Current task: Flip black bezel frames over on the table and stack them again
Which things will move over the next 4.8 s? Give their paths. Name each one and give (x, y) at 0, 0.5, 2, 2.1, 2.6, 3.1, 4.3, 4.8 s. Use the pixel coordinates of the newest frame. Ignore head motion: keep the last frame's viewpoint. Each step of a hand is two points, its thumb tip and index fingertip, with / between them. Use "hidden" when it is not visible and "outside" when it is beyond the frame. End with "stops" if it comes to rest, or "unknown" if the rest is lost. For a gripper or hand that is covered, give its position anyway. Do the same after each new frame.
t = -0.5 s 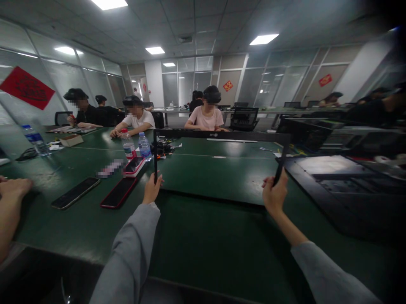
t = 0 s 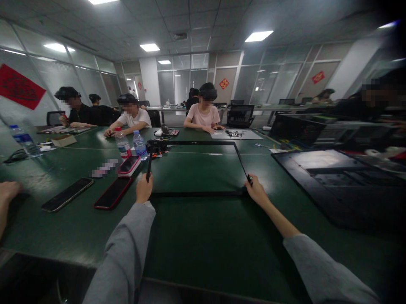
black rectangular bezel frame: (195, 169) (197, 178) (199, 158) (198, 158) (199, 159) (201, 162) (199, 156) (198, 157)
left hand: (151, 176)/(151, 173) (152, 182)/(150, 180) (147, 172)/(145, 169) (145, 171)/(144, 170) (144, 172)/(144, 172) (145, 172)/(144, 171) (150, 174)/(148, 171) (150, 173)/(149, 171)
right hand: (246, 182)/(247, 175) (244, 185)/(243, 180) (254, 174)/(255, 166) (252, 174)/(255, 168) (251, 174)/(253, 170) (250, 175)/(252, 170) (245, 179)/(246, 173) (245, 178)/(247, 173)

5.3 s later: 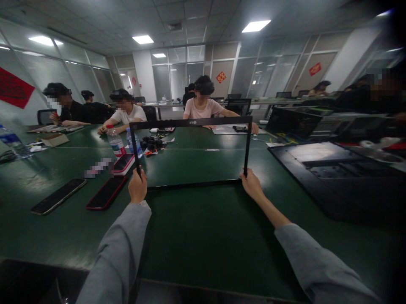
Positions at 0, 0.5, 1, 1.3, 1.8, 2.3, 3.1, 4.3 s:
black rectangular bezel frame: (192, 153) (189, 164) (190, 168) (190, 168) (190, 169) (191, 170) stops
left hand: (142, 171)/(140, 167) (145, 175)/(143, 172) (146, 177)/(145, 176) (146, 178)/(145, 177) (146, 179)/(146, 178) (147, 179)/(145, 179) (147, 180)/(145, 179) (150, 178)/(149, 175)
right hand: (241, 174)/(242, 169) (240, 174)/(238, 174) (240, 176)/(239, 176) (240, 176)/(238, 177) (240, 176)/(239, 176) stops

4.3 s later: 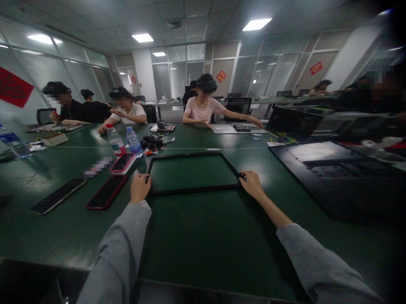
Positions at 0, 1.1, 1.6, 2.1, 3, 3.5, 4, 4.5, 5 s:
black rectangular bezel frame: (192, 172) (193, 171) (195, 162) (186, 138) (191, 161) (191, 161) (191, 166) stops
black monitor back cover: (336, 172) hidden hidden (253, 165) (191, 166) stops
left hand: (150, 178)/(149, 175) (164, 194)/(162, 190) (163, 186)/(160, 184) (155, 179)/(153, 176) (160, 188)/(156, 184) (160, 189)/(157, 186) (149, 179)/(142, 172) (144, 178)/(141, 176) (145, 175)/(141, 174)

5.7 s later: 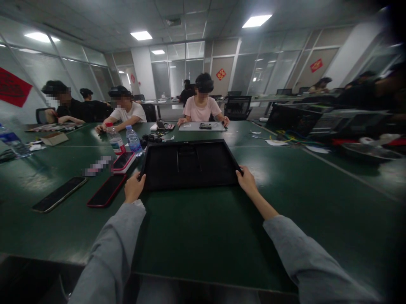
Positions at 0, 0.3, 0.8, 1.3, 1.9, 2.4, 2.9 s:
left hand: (145, 174)/(141, 172) (145, 175)/(140, 174) (182, 175)/(178, 166) (186, 174)/(180, 166) (176, 171)/(176, 168) (150, 169)/(144, 164) (147, 170)/(143, 173)
right hand: (237, 170)/(237, 166) (239, 170)/(240, 164) (205, 171)/(209, 161) (205, 172)/(207, 164) (209, 171)/(208, 166) stops

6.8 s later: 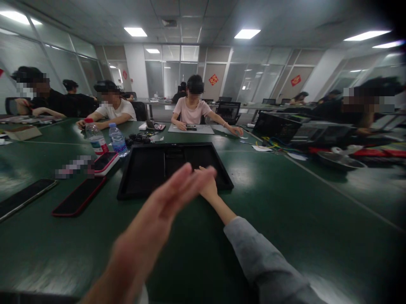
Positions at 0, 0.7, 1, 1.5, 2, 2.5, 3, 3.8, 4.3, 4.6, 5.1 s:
left hand: (150, 241)/(156, 214) (128, 177)/(123, 174) (127, 175)/(124, 174) (127, 174)/(124, 174) (127, 173)/(124, 173) (127, 173)/(124, 173) (126, 172)/(122, 169) (155, 181)/(152, 171) stops
right hand: (198, 175)/(195, 170) (197, 175)/(195, 170) (202, 173)/(199, 168) (223, 169)/(224, 167) (223, 169)/(225, 167) (222, 168)/(224, 166) (222, 168)/(224, 166) (194, 174)/(198, 163) (174, 149)/(182, 140) (155, 149)/(164, 138) (167, 173)/(171, 157)

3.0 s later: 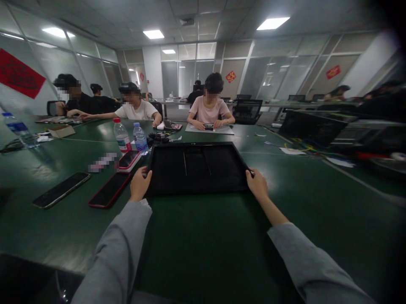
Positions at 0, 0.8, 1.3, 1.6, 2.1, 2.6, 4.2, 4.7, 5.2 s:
black rectangular bezel frame: (196, 168) (196, 169) (196, 169) (196, 169) (196, 169) (195, 169) hidden hidden (325, 156)
black monitor back cover: (196, 168) (196, 169) (196, 169) (196, 169) (196, 169) (195, 169) hidden hidden (352, 179)
left hand: (149, 171)/(145, 168) (177, 182)/(174, 171) (177, 182)/(175, 171) (177, 181)/(175, 171) (176, 181)/(175, 171) (150, 172)/(148, 169) (146, 177)/(147, 174) stops
right hand: (248, 172)/(249, 170) (217, 177)/(221, 165) (195, 150)/(202, 141) (176, 149)/(185, 139) (189, 174)/(193, 158) (248, 177)/(253, 167) unknown

